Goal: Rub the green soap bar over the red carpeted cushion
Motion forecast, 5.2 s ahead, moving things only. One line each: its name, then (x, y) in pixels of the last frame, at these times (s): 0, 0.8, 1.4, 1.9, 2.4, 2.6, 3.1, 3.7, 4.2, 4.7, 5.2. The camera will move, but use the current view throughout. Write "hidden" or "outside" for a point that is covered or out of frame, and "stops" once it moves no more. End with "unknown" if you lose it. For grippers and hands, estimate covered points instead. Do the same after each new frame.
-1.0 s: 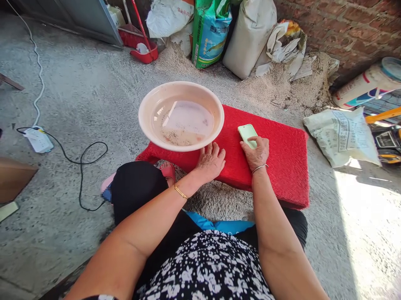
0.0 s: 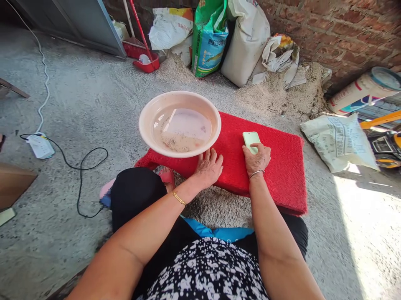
light green soap bar: (252, 142) (245, 142) (248, 142) (247, 142) (243, 142) (245, 142) (245, 142) (245, 142) (245, 142) (251, 143) (249, 142)

